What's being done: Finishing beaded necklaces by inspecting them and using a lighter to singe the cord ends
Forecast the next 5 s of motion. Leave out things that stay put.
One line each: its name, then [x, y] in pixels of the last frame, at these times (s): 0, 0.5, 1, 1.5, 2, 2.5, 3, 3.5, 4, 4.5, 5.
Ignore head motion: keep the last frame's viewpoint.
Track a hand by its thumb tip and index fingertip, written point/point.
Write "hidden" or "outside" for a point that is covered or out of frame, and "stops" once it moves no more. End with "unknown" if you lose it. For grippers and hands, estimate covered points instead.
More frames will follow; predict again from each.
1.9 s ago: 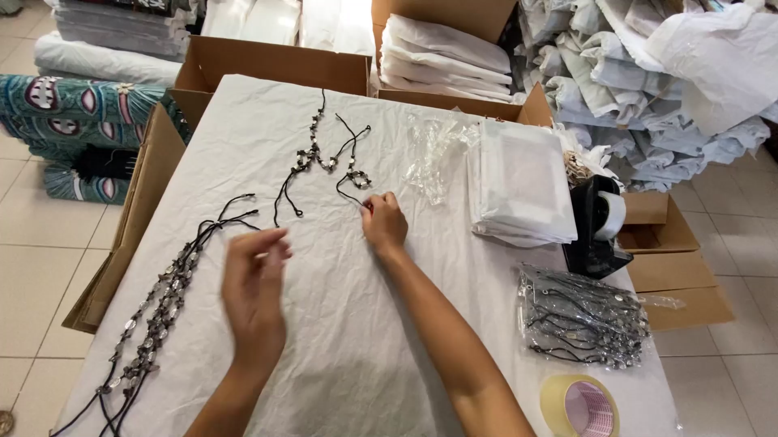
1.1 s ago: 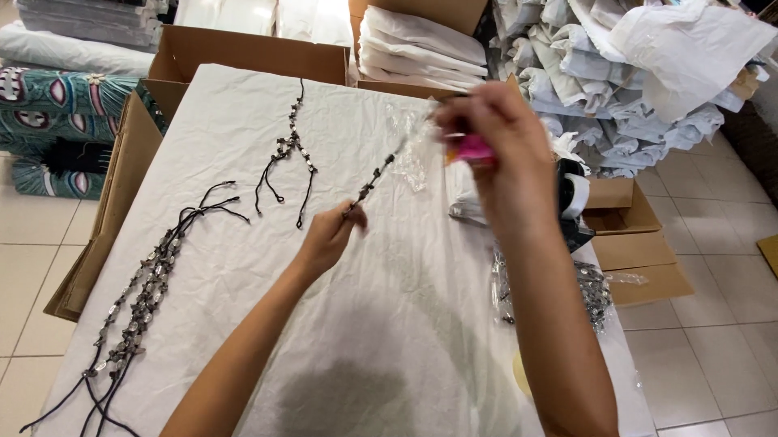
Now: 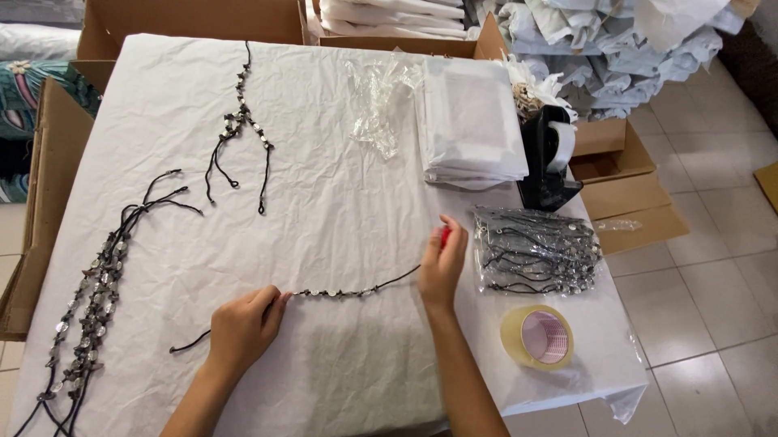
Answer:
black cord beaded necklace: [314, 294] [309, 293] [307, 291] [308, 289] [304, 290] [301, 289] [287, 282] [294, 286] [270, 287] [276, 288] [280, 291]
small red multicolored cloth: [445, 235] [368, 280] [371, 280] [373, 279] [428, 264] [367, 269] [404, 262] [403, 260] [377, 263] [407, 277] [415, 273]
left hand: [284, 295]/[265, 316] [279, 295]/[263, 320] [277, 293]/[264, 311] [278, 294]/[265, 311] [274, 295]/[264, 314] [273, 293]/[264, 310] [249, 283]/[247, 306] [263, 287]/[256, 306] [227, 288]/[232, 306] [241, 285]/[243, 308] [242, 284]/[242, 305]
right hand: [439, 231]/[440, 217] [380, 286]/[363, 244] [438, 260]/[423, 229] [382, 272]/[367, 242] [432, 263]/[427, 235] [362, 278]/[364, 245] [404, 260]/[400, 264] [392, 257]/[399, 255] [365, 276]/[374, 276] [389, 261]/[397, 266] [430, 254]/[425, 264]

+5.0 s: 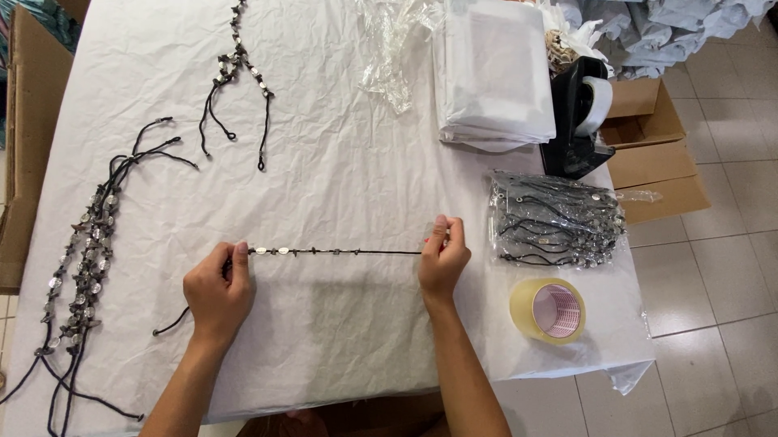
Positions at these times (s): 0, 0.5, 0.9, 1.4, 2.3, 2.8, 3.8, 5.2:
black cord beaded necklace: [282, 251] [285, 245] [280, 248] [284, 247] [286, 247] [289, 248] [305, 250] [302, 257]
small red multicolored cloth: [425, 237] [434, 233] [370, 236] [411, 223] [410, 221] hidden hidden [328, 254]
left hand: [242, 243]/[242, 264] [255, 245]/[248, 264] [245, 245]/[243, 263] [249, 246]/[245, 262] [254, 247]/[249, 263] [275, 256]/[261, 255] [284, 262]/[277, 262] [290, 262]/[291, 262]
right hand: [442, 218]/[435, 228] [455, 221]/[454, 203] [362, 238]/[370, 202] [412, 223]/[414, 197] [407, 222]/[418, 198] [351, 230]/[342, 202] [361, 231]/[357, 239] [324, 256]/[329, 253]

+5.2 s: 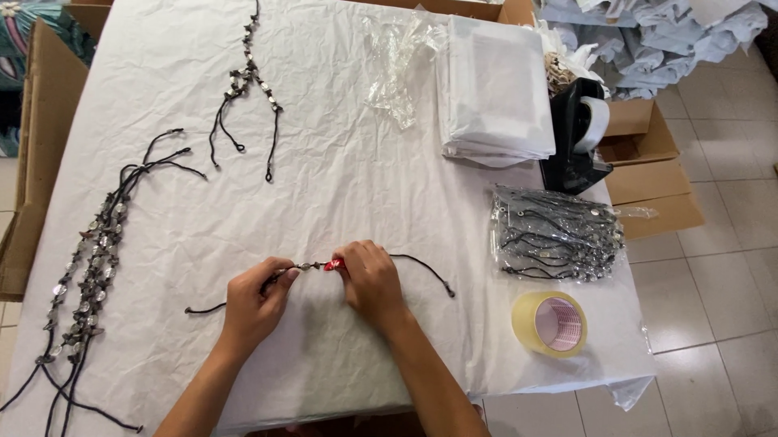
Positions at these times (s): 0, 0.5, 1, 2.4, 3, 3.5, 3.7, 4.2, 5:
black cord beaded necklace: [308, 266] [314, 266] [317, 267] [319, 260] [334, 254] [328, 255] [333, 257] [335, 262] [323, 264]
small red multicolored cloth: [333, 263] [332, 264] [336, 256] [368, 245] [393, 231] [348, 255] [352, 255] [365, 247] [334, 270]
left hand: [296, 271]/[297, 270] [298, 273]/[297, 274] [300, 274]/[300, 276] [302, 273]/[300, 267] [311, 267]/[310, 263] [306, 263]/[312, 263] [312, 266]/[314, 263] stops
right hand: [329, 265]/[334, 262] [332, 264]/[337, 268] [338, 259]/[344, 266] [380, 243]/[360, 230] [399, 234]/[390, 216] [350, 254]/[344, 252] [355, 255]/[351, 260] [361, 247]/[366, 258] [329, 268]/[335, 267]

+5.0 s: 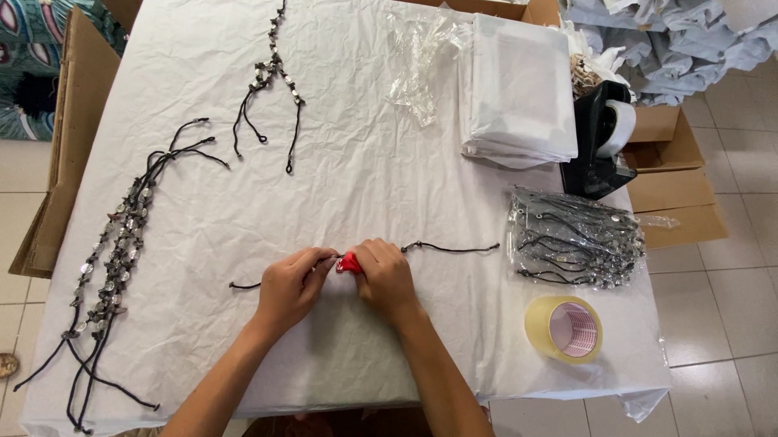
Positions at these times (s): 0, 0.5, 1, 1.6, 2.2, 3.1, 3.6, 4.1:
black cord beaded necklace: [339, 257] [344, 261] [351, 258] [353, 258] [352, 259] [341, 264] [359, 254] [402, 252]
small red multicolored cloth: [349, 263] [358, 256] [369, 246] [377, 242] [372, 246] [349, 261] [397, 241] [335, 246]
left hand: [331, 261]/[336, 257] [335, 266]/[326, 270] [338, 265]/[336, 267] [337, 266]/[338, 267] [334, 265]/[337, 263] [335, 269]/[338, 268] [332, 266]/[335, 265] [327, 265]/[338, 261]
right hand: [344, 261]/[351, 260] [350, 258]/[362, 267] [367, 245]/[366, 245] [380, 250]/[369, 237] [372, 250]/[368, 222] [351, 264]/[359, 273] [403, 240]/[400, 225] [335, 268]/[332, 247]

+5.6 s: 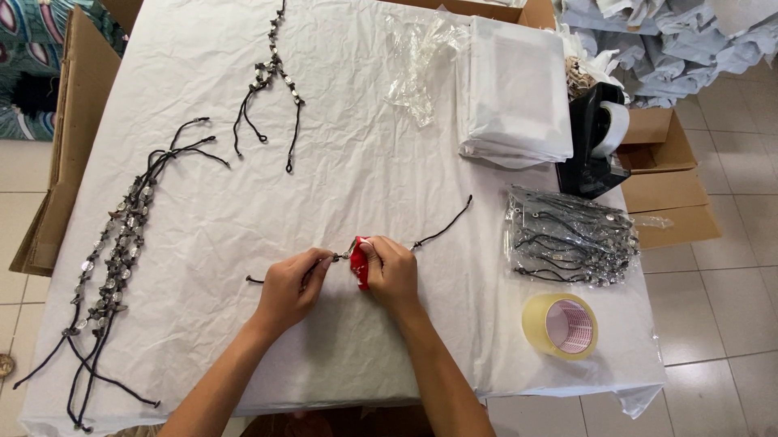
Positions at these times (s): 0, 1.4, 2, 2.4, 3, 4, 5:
small red multicolored cloth: [360, 261] [368, 250] [415, 244] [383, 283] [377, 268] [404, 241] [414, 235]
left hand: [328, 261]/[333, 260] [324, 257]/[327, 258] [323, 259]/[324, 260] [318, 256]/[321, 260] [323, 261]/[323, 265] [324, 266]/[319, 273] [323, 257]/[318, 264]
right hand: [361, 242]/[363, 259] [363, 244]/[368, 254] [422, 226]/[430, 209] [365, 255]/[374, 250] [385, 232]/[384, 237] [394, 243]/[402, 211] [413, 226]/[409, 211]

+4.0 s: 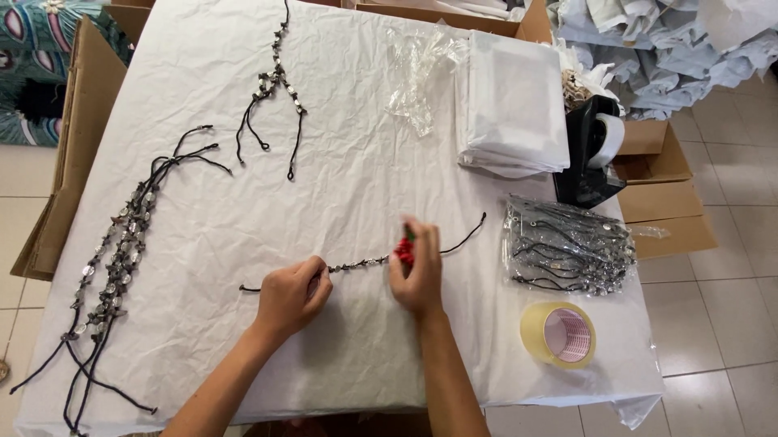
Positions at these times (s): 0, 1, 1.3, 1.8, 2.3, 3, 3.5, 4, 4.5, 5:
black cord beaded necklace: [360, 265] [359, 258] [350, 256] [337, 259] [332, 286] [347, 277] [366, 275] [381, 274] [357, 272] [349, 281]
small red multicolored cloth: [405, 249] [414, 243] [382, 254] [352, 276] [365, 274] [357, 301] [392, 258] [417, 251] [371, 244] [340, 261]
left hand: [325, 273]/[320, 280] [324, 264]/[319, 270] [314, 258]/[319, 263] [326, 256]/[336, 268] [300, 227]/[343, 221] [359, 269]/[384, 248] [350, 277]/[358, 237] [357, 281]/[353, 293] [348, 270]/[354, 272] [336, 274]/[343, 258]
right hand: [394, 251]/[402, 219] [414, 234]/[409, 219] [374, 249]/[372, 238] [325, 279]/[330, 264] [353, 261]/[344, 239] [358, 260]/[343, 273] [429, 218]/[417, 231] [459, 212]/[447, 228] [382, 243]/[386, 214] [349, 262]/[347, 259]

